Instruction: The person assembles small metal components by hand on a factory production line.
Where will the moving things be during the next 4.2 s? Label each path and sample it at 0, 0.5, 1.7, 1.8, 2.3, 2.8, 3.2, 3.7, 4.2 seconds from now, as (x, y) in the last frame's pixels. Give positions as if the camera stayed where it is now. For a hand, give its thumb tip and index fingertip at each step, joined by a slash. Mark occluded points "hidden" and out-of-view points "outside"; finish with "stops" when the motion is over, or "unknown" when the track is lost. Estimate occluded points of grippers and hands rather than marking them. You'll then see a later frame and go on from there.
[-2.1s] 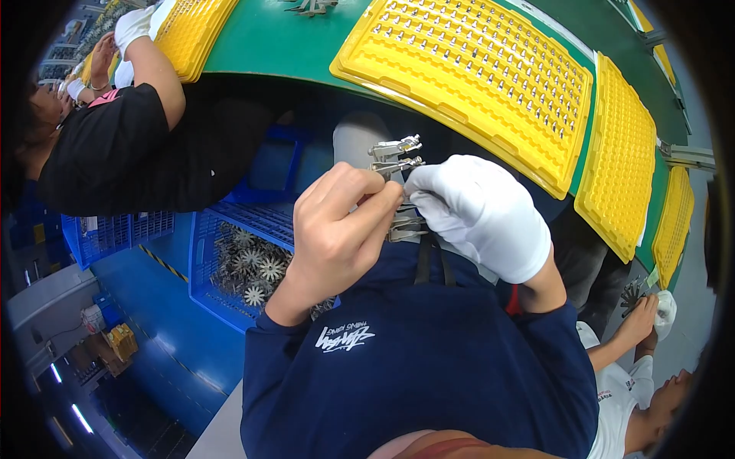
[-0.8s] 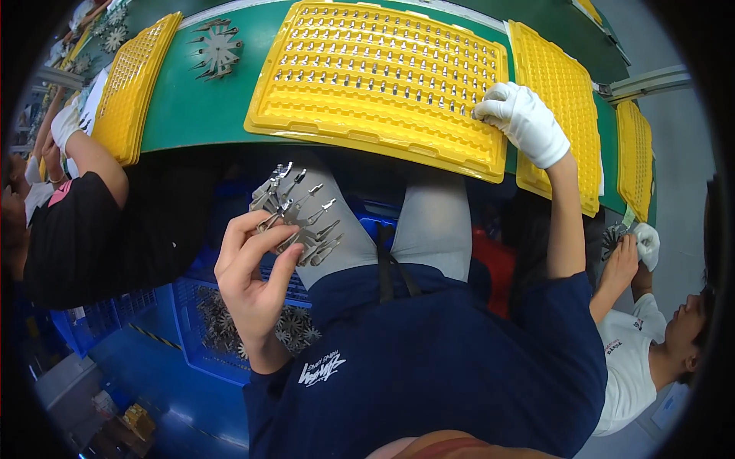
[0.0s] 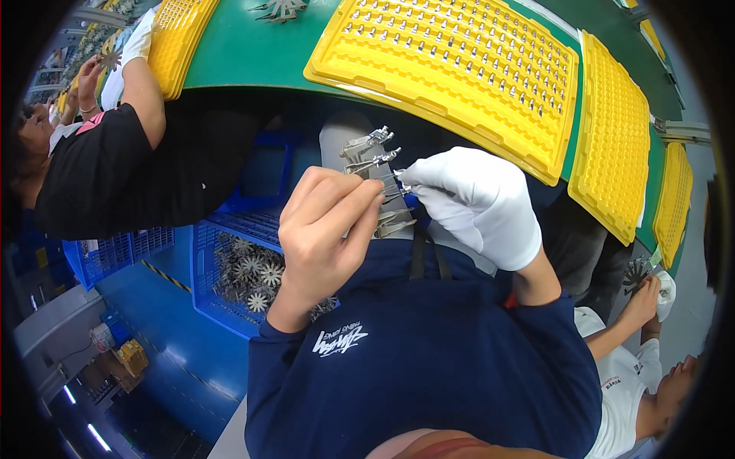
star-shaped metal clip fixture: (374, 184) (375, 186) (344, 169) (350, 173) (362, 177) (371, 184) (365, 181) (365, 171) (369, 185)
small shiny metal part: hidden hidden (527, 106) (527, 105) (527, 122) (401, 192) (397, 190) hidden hidden
left hand: (374, 200)/(377, 184) (376, 203)/(380, 187) (342, 199)/(340, 179) (347, 203)/(346, 182) (353, 196)/(352, 179) (367, 200)/(374, 186) (361, 199)/(367, 185) (369, 196)/(368, 182) (354, 190)/(351, 164)
right hand: (418, 196)/(406, 175) (419, 198)/(404, 177) (542, 117)/(536, 110) (541, 115)/(536, 109) (532, 130)/(531, 121) (415, 199)/(403, 179) (413, 194)/(402, 176) (399, 197)/(379, 176) (545, 118)/(538, 99)

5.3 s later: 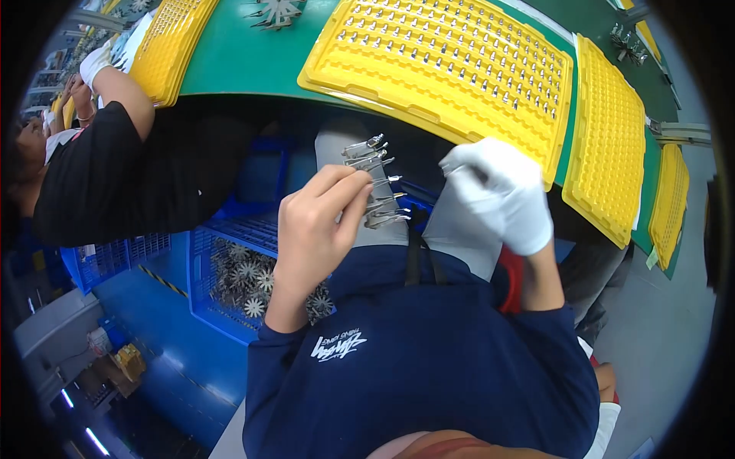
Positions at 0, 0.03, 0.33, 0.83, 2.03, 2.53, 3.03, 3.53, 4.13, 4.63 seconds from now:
star-shaped metal clip fixture: (373, 181) (374, 182) (377, 190) (379, 185) (374, 181) (384, 194) (388, 190) (382, 199) (362, 191) (377, 196)
small shiny metal part: (443, 171) (432, 178) (400, 186) hidden hidden hidden hidden hidden hidden hidden
small shiny metal part: hidden hidden hidden hidden (518, 101) (414, 197) hidden hidden hidden hidden
small shiny metal part: hidden hidden hidden hidden hidden hidden hidden hidden (510, 96) (399, 198)
left hand: (366, 191)/(365, 180) (368, 192)/(367, 181) (376, 197)/(376, 188) (384, 205)/(387, 194) (364, 209)/(367, 190) (380, 209)/(380, 195) (386, 207)/(388, 195) (367, 223)/(353, 198) (357, 211)/(357, 197) (373, 210)/(374, 196)
right hand: (470, 161)/(466, 153) (450, 171)/(446, 164) (410, 187)/(406, 176) (407, 202)/(398, 181) (529, 103)/(523, 95) (428, 199)/(418, 185) (419, 211)/(402, 184) (532, 105)/(522, 92) (517, 99)/(513, 91) (412, 202)/(400, 181)

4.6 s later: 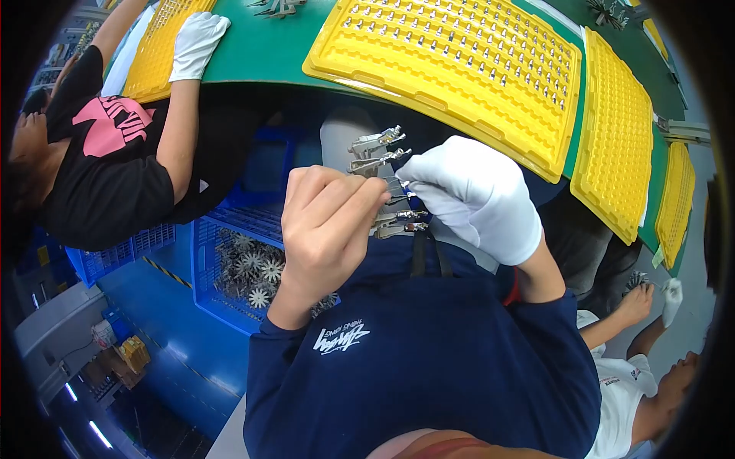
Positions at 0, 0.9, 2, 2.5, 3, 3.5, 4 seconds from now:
star-shaped metal clip fixture: (382, 184) (396, 150) outside outside outside outside outside
left hand: (379, 198)/(379, 184) (397, 164)/(396, 152) outside outside outside (295, 458)/outside (339, 447)/outside
right hand: (418, 191)/(406, 169) (420, 166)/(405, 140) (541, 311)/(537, 269) (537, 180)/(532, 212) (520, 145)/(516, 196) (547, 152)/(529, 194) (546, 140)/(539, 204)

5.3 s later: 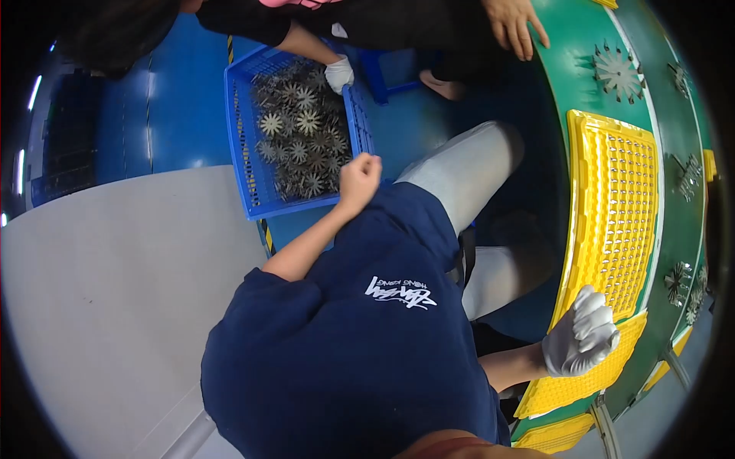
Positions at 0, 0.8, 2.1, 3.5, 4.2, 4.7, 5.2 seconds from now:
star-shaped metal clip fixture: hidden hidden (335, 168) (602, 271) (599, 273) (601, 260) (608, 262)
small shiny metal part: hidden hidden hidden (611, 291) (605, 290) (605, 271) (610, 270)
left hand: (377, 162)/(373, 171) (329, 162)/(321, 155) (331, 169)/(329, 168) (593, 273)/(608, 274) (588, 279)/(602, 280) (592, 258)/(608, 259) (585, 270)/(601, 267)
right hand: (613, 338)/(579, 354) (600, 340)/(571, 360) (633, 344)/(628, 347) (608, 302)/(617, 301) (596, 303)/(614, 295) (612, 303)/(622, 293) (623, 285)/(631, 274)

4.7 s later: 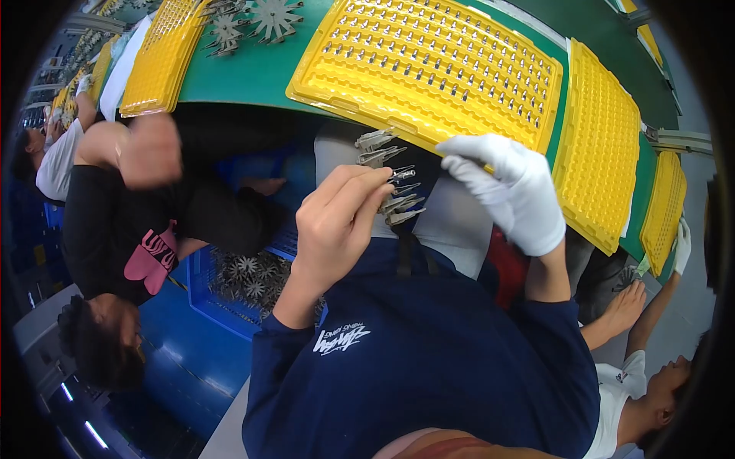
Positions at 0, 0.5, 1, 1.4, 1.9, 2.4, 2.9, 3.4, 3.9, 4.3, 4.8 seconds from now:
star-shaped metal clip fixture: (387, 180) (387, 176) (393, 185) (384, 180) (385, 184) (387, 179) (355, 166) (368, 181) (381, 185) (385, 186) (379, 197)
small shiny metal part: (404, 174) (401, 173) (410, 163) (398, 149) (398, 153) hidden hidden hidden hidden hidden hidden
small shiny metal part: hidden hidden (454, 91) (436, 154) (414, 176) hidden hidden hidden hidden hidden hidden
small shiny metal part: hidden hidden hidden hidden hidden hidden (446, 86) (446, 86) (400, 178) hidden hidden
left hand: (383, 188)/(386, 173) (383, 208)/(377, 198) (391, 203)/(389, 188) (383, 189)/(383, 177) (385, 196)/(386, 183) (380, 191)/(381, 176) (350, 193)/(342, 174) (359, 190)/(356, 177) (377, 194)/(375, 185) (383, 195)/(382, 184) (372, 203)/(367, 181)
right hand: (450, 171)/(447, 152) (481, 109)/(473, 95) (474, 98)/(463, 89) (448, 153)/(447, 148) (433, 181)/(422, 171) (415, 188)/(407, 171) (467, 96)/(457, 88) (466, 94)/(454, 82) (420, 180)/(412, 171) (409, 193)/(395, 176) (468, 106)/(463, 94)

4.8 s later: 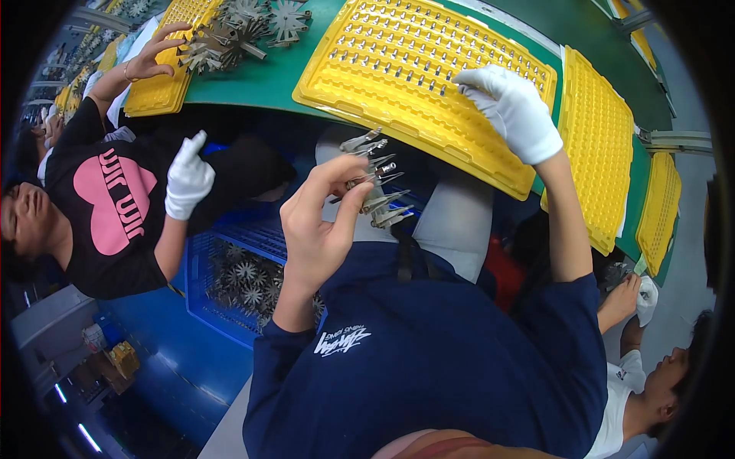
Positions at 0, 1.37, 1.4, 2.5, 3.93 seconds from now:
star-shaped metal clip fixture: (372, 180) (358, 210) (358, 210) (350, 198) (366, 196)
left hand: (364, 187)/(361, 162) (358, 220)/(358, 211) (358, 220)/(358, 211) (348, 212)/(340, 191) (360, 203)/(358, 188)
right hand: (464, 96)/(459, 85) (397, 209)/(387, 200) (396, 210)/(386, 201) (439, 102)/(430, 92) (382, 196)/(373, 180)

